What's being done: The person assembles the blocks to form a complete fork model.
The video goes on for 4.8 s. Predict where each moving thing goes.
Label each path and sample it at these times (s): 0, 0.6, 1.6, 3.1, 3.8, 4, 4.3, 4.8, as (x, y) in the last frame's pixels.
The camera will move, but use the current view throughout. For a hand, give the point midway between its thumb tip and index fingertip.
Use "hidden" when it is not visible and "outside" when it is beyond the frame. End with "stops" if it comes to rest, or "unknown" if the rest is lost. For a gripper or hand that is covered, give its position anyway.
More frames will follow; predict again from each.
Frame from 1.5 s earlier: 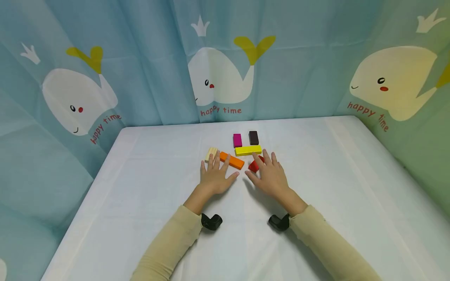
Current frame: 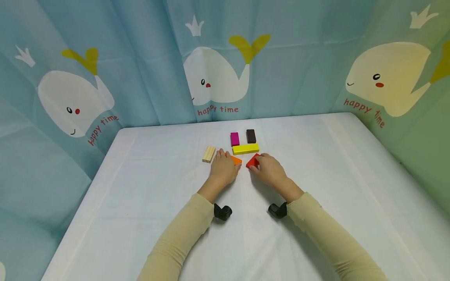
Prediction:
red rectangular block: (254, 162) (253, 163) (253, 164) (253, 169) (253, 171) stops
left hand: (242, 158) (242, 159) (242, 160) (244, 164) (244, 165) stops
right hand: (262, 167) (262, 170) (261, 172) (261, 175) stops

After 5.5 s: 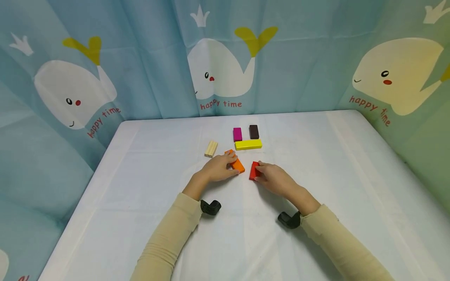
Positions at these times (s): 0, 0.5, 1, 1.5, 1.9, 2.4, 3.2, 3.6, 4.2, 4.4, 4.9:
orange rectangular block: (236, 162) (236, 162) (237, 163) (238, 164) (239, 165) (240, 166) (242, 169) stops
red rectangular block: (255, 171) (254, 174) (254, 176) (254, 179) (254, 181) (253, 185) (252, 193) (250, 196) (246, 197) stops
left hand: (247, 165) (247, 165) (249, 167) (249, 167) (250, 169) (251, 169) (253, 172) stops
right hand: (264, 174) (263, 177) (263, 180) (263, 183) (263, 185) (262, 189) (262, 198) (261, 201) (256, 201) stops

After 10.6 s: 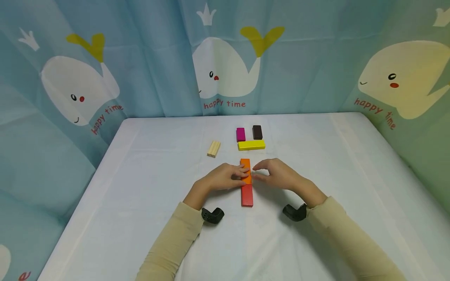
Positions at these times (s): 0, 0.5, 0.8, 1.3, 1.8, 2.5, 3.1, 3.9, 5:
right hand: (263, 174) (263, 163) (264, 158) (271, 147) (271, 144) (271, 144) (270, 146) (268, 149) (265, 151)

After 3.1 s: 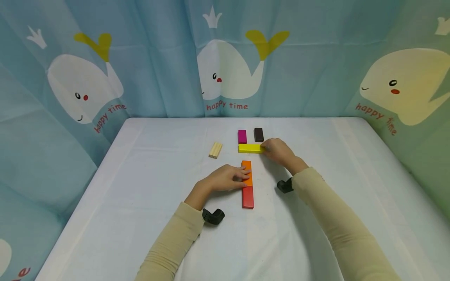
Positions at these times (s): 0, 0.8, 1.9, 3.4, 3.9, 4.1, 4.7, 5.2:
long yellow block: (252, 149) (251, 150) (247, 153) (246, 157) stops
right hand: (272, 149) (270, 152) (267, 154) (266, 158) stops

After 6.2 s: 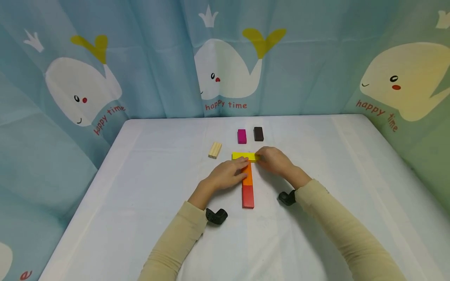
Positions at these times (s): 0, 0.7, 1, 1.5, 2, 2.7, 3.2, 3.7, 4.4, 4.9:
right hand: (266, 159) (265, 159) (265, 158) (265, 153) (269, 145) (269, 135) stops

